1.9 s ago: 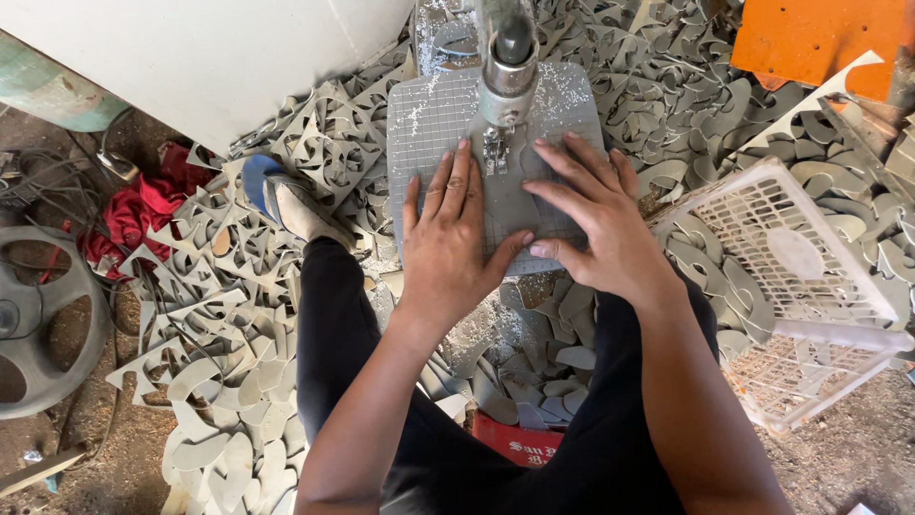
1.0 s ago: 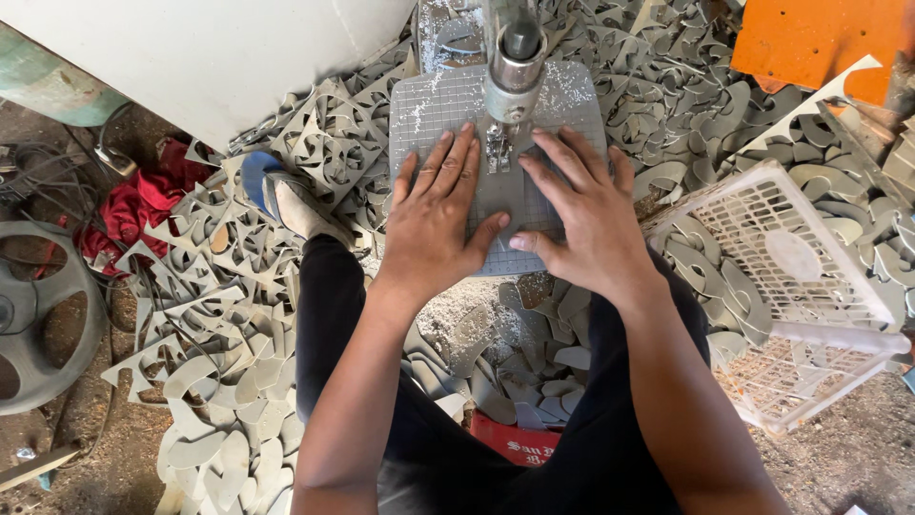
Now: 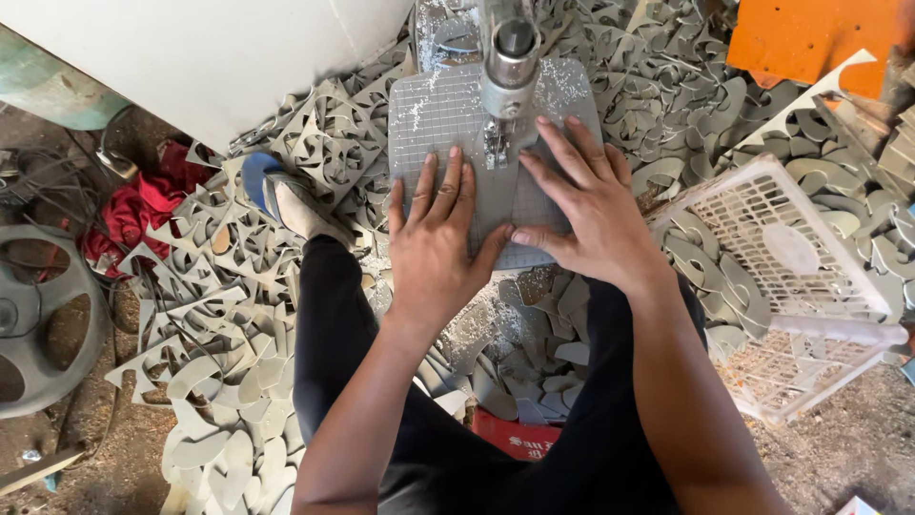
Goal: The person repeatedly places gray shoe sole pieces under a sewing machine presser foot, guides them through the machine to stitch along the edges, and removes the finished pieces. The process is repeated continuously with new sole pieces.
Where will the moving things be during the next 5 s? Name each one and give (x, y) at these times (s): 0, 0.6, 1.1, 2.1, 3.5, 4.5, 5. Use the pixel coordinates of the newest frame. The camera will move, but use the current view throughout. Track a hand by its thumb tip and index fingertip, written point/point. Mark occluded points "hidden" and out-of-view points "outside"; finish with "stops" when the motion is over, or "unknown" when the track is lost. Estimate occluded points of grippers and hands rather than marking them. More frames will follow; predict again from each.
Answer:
gray curved sole piece: (496, 186) (493, 181) (491, 172) (479, 158) (474, 137) (460, 115) (403, 110)
left hand: (506, 230)/(464, 165) (492, 223)/(464, 156) (479, 216)/(461, 154) (455, 194)/(448, 156) (451, 152)/(439, 121) (443, 160)/(411, 144) (368, 172)/(358, 174)
right hand: (512, 240)/(532, 156) (518, 218)/(540, 145) (524, 215)/(540, 148) (525, 214)/(536, 157) (525, 220)/(527, 172) (558, 225)/(550, 202) (608, 206)/(613, 181)

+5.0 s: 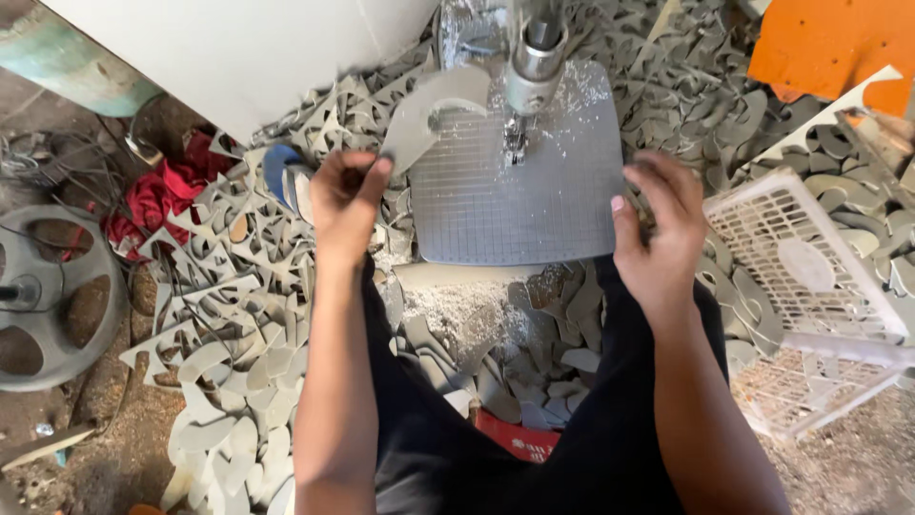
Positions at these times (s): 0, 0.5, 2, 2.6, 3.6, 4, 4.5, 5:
gray curved sole piece: (426, 103) (513, 275) hidden hidden hidden hidden hidden hidden
gray curved sole piece: hidden hidden hidden hidden (599, 223) (529, 224) (528, 210) (536, 206)
left hand: (389, 162)/(379, 163) (430, 265)/(430, 259) (517, 329)/(474, 277) (515, 363)/(502, 339) (548, 243)/(555, 239) (512, 229)/(505, 207) (502, 240)/(490, 213) (498, 233)/(480, 189)
right hand: (624, 205)/(630, 180) (575, 291)/(562, 260) (599, 181)/(619, 142) (598, 185)/(618, 143) (598, 244)/(609, 208) (552, 243)/(539, 209) (557, 234)/(565, 193) (580, 215)/(598, 161)

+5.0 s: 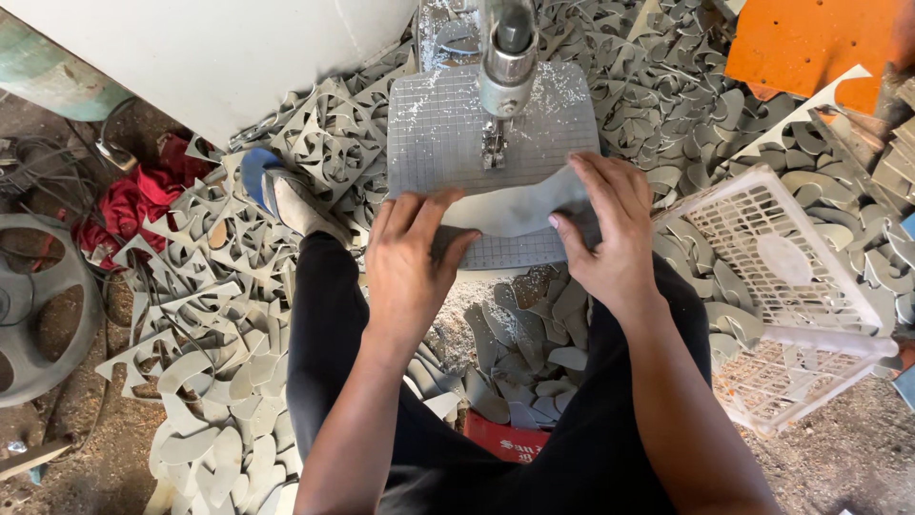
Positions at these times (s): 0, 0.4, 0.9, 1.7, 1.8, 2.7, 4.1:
gray curved sole piece: (512, 209) (504, 199) (499, 188) (500, 170) (502, 166) stops
left hand: (474, 237)/(454, 193) (477, 235)/(456, 189) (477, 220)/(455, 181) (477, 197)/(455, 157) (478, 194)/(456, 154) (475, 187)/(457, 143) (515, 181)/(445, 128)
right hand: (557, 217)/(572, 163) (543, 209)/(549, 179) (544, 196)/(551, 168) (541, 180)/(546, 146) (544, 177)/(548, 145) (539, 182)/(549, 155) (530, 192)/(548, 173)

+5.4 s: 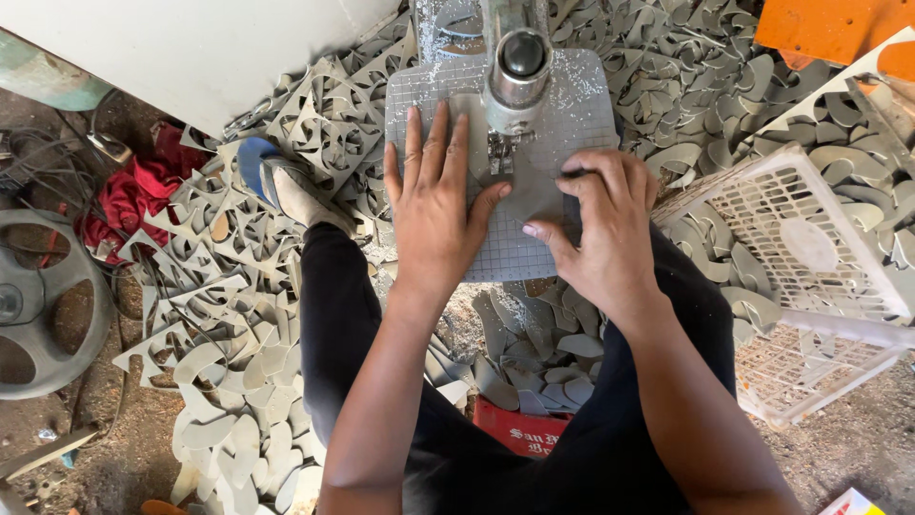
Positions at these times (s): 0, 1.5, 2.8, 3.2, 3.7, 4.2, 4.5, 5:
gray curved sole piece: (522, 186) (507, 191) (500, 181) (501, 178) (503, 168) (505, 156) (506, 151) (504, 145)
left hand: (509, 186)/(459, 116) (488, 192)/(476, 131) (490, 220)/(471, 160) (485, 215)/(469, 160) (481, 206)/(468, 157) (476, 199)/(464, 155) (477, 194)/(465, 152) (472, 189)/(460, 149)
right hand: (528, 230)/(561, 189) (489, 236)/(541, 146) (504, 240)/(534, 148) (503, 238)/(537, 149) (502, 236)/(538, 147) (501, 231)/(537, 146) stops

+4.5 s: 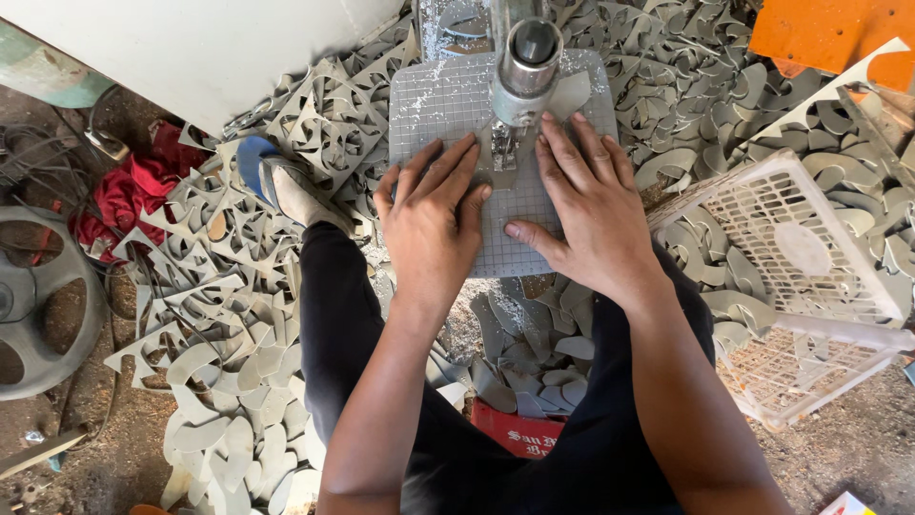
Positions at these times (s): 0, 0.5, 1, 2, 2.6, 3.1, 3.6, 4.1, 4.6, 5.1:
gray curved sole piece: (515, 147) (513, 142) (513, 136) (497, 125) (482, 110) (457, 131) (469, 260) hidden hidden hidden
gray curved sole piece: hidden hidden hidden hidden hidden hidden hidden hidden (497, 320) (525, 340)
left hand: (485, 190)/(474, 147) (480, 185)/(470, 144) (483, 177)/(471, 141) (487, 161)/(481, 129) (471, 146)/(470, 114) (466, 229)/(445, 202) (464, 323)/(469, 312) (540, 409)/(532, 396) (524, 349)/(483, 322) (510, 385)/(498, 348)
right hand: (508, 227)/(545, 143) (507, 223)/(546, 140) (510, 221)/(549, 143) (530, 195)/(553, 136) (535, 175)/(542, 130) (675, 131)/(725, 87) (540, 333)/(518, 312) (737, 330)/(766, 302) (541, 240)/(559, 198) (544, 266)/(550, 238)

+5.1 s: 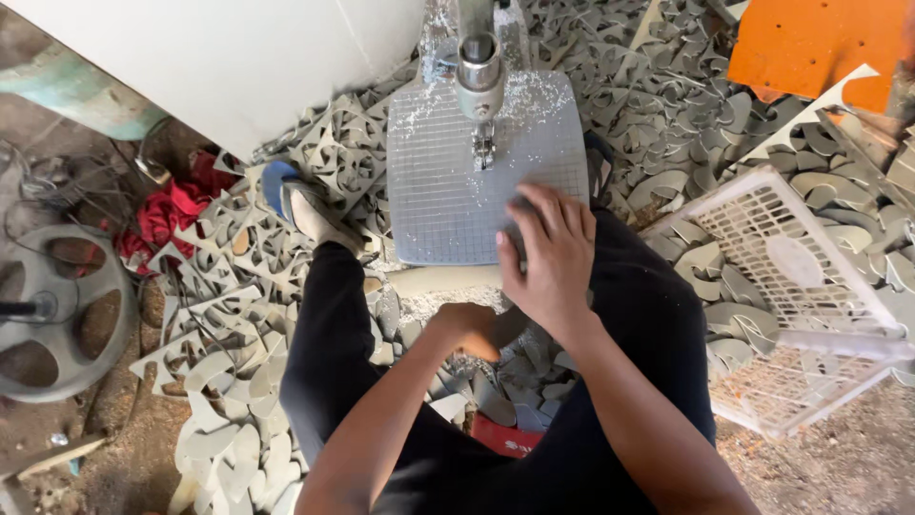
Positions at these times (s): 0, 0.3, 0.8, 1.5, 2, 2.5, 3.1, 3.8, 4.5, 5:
gray curved sole piece: (506, 326) (500, 299) (483, 213) (482, 183) (485, 179) stops
left hand: (490, 365)/(483, 336) (475, 331)/(491, 272) (464, 242)/(430, 201) (463, 208)/(435, 177) (467, 204)/(438, 176) (467, 202)/(442, 171) (456, 189)/(437, 148) (447, 179)/(427, 143) (507, 202)/(430, 136) (505, 202)/(435, 127)
right hand: (503, 235)/(508, 211) (538, 269)/(528, 255) (524, 220)/(531, 192) (519, 196)/(528, 175) (518, 196)/(526, 170) (519, 195)/(529, 169) (510, 196)/(531, 174) (510, 195)/(527, 179) (525, 211)/(532, 166) (520, 207)/(535, 168)

